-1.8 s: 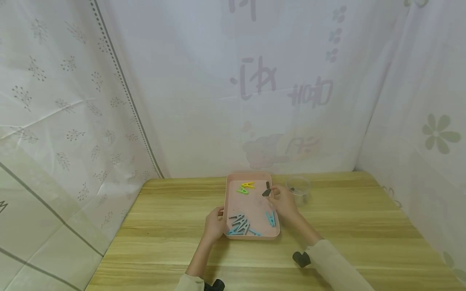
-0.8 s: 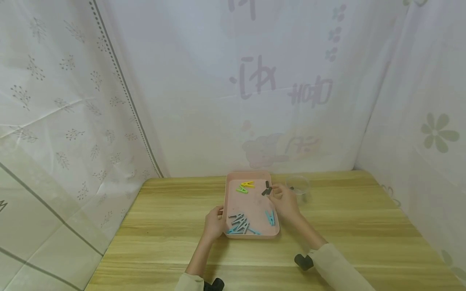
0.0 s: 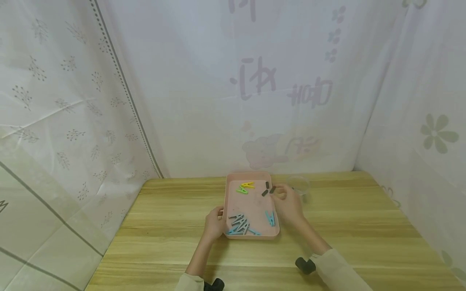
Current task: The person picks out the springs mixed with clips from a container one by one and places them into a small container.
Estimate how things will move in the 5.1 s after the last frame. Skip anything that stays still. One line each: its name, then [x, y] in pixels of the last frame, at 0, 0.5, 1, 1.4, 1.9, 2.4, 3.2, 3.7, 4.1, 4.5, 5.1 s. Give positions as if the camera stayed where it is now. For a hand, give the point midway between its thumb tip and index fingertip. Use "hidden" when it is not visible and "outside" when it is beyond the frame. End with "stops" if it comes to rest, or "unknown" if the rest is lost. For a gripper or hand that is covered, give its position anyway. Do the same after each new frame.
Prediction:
small black spring: [272, 190] [279, 188] [285, 186] [289, 185] [294, 184] [298, 184] [300, 184] stops
right hand: [282, 191] [288, 190] [295, 188] [299, 187] [304, 186] [307, 186] [310, 185] [312, 186] stops

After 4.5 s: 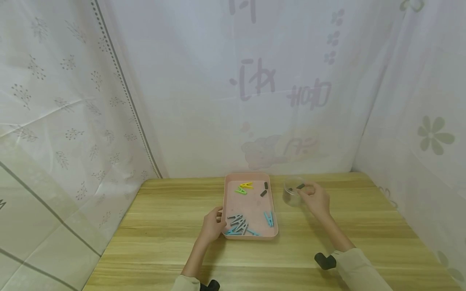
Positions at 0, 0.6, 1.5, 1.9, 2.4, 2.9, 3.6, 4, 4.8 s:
right hand: [312, 188] [311, 188] [312, 184] [308, 183] [303, 181] [297, 182] [291, 184] [288, 187] [281, 190]

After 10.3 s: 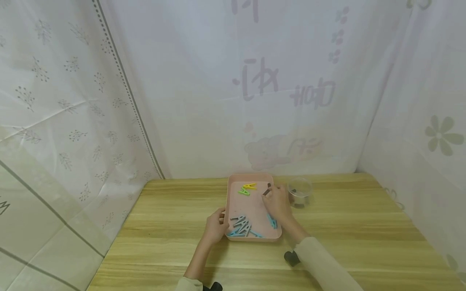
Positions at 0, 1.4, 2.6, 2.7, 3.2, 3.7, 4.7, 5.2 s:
small black spring: [267, 192] [265, 189] [272, 189] [273, 189] [275, 187] [278, 186] [287, 185] [292, 185]
right hand: [274, 193] [272, 191] [279, 190] [279, 190] [281, 190] [285, 188] [295, 187] [300, 186]

